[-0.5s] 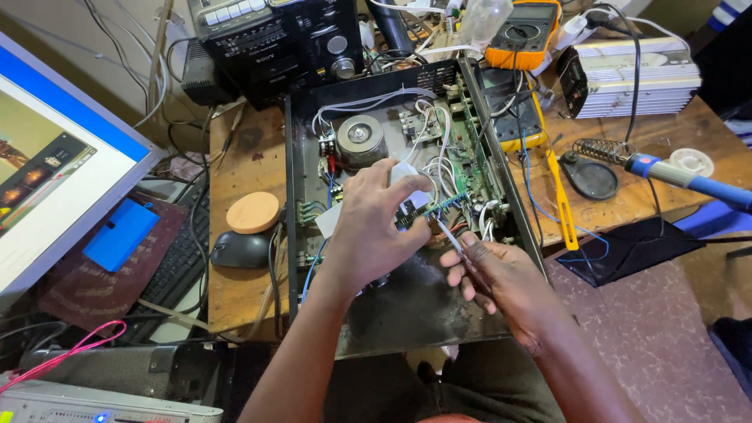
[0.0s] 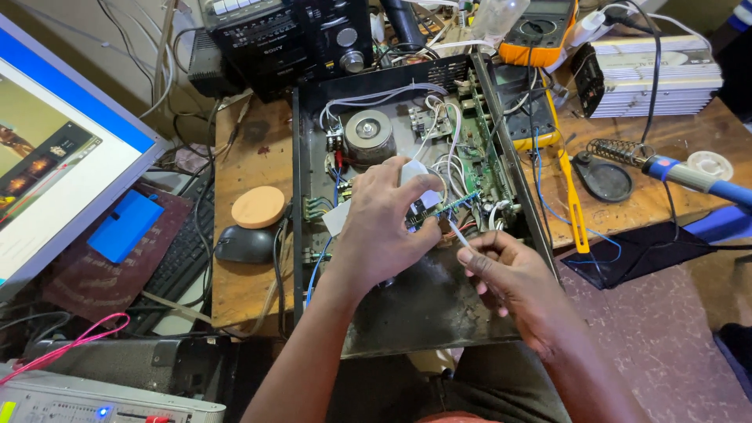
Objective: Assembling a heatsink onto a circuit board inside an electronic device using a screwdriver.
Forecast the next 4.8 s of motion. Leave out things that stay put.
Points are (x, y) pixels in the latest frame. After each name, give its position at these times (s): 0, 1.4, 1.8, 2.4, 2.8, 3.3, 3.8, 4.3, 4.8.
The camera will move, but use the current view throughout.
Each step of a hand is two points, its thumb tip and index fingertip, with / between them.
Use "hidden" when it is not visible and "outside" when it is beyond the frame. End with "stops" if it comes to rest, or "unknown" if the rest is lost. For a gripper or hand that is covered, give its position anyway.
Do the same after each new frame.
green circuit board with silver heatsink: (416, 197) (415, 202) (416, 203) (416, 203) (421, 199) (422, 202) (415, 214) (390, 223) (405, 234)
left hand: (432, 220)/(440, 192) (430, 225)/(441, 193) (431, 227)/(442, 191) (431, 226)/(442, 191) (434, 222)/(443, 190) (439, 228)/(450, 192) (429, 238)/(431, 167) (366, 274)/(335, 203) (357, 296)/(349, 231)
right hand: (464, 248)/(460, 254) (466, 244)/(463, 259) (464, 243)/(457, 262) (461, 243)/(442, 246) (478, 259)/(472, 248) (538, 229)/(536, 196) (457, 226)/(445, 191) (451, 226)/(443, 196) (465, 225)/(461, 210)

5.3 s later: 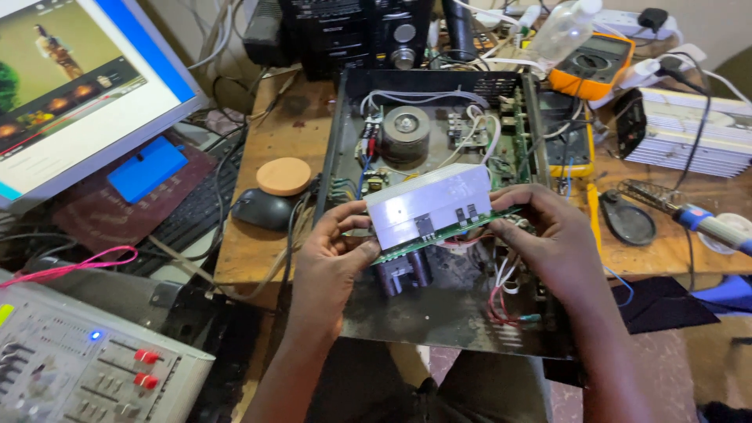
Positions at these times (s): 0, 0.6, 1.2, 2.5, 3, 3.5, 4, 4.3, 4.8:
left hand: (379, 244)/(367, 205) (395, 246)/(377, 193) (406, 258)/(374, 198) (405, 256)/(374, 198) (407, 259)/(374, 200) (404, 257)/(376, 201) (401, 261)/(378, 201) stops
right hand: (492, 224)/(496, 211) (500, 220)/(507, 207) (597, 194)/(584, 178) (558, 168)/(566, 170) (568, 184)/(569, 178) (577, 172)/(569, 168) (552, 162)/(564, 174) (560, 164)/(563, 173) (582, 218)/(577, 214)

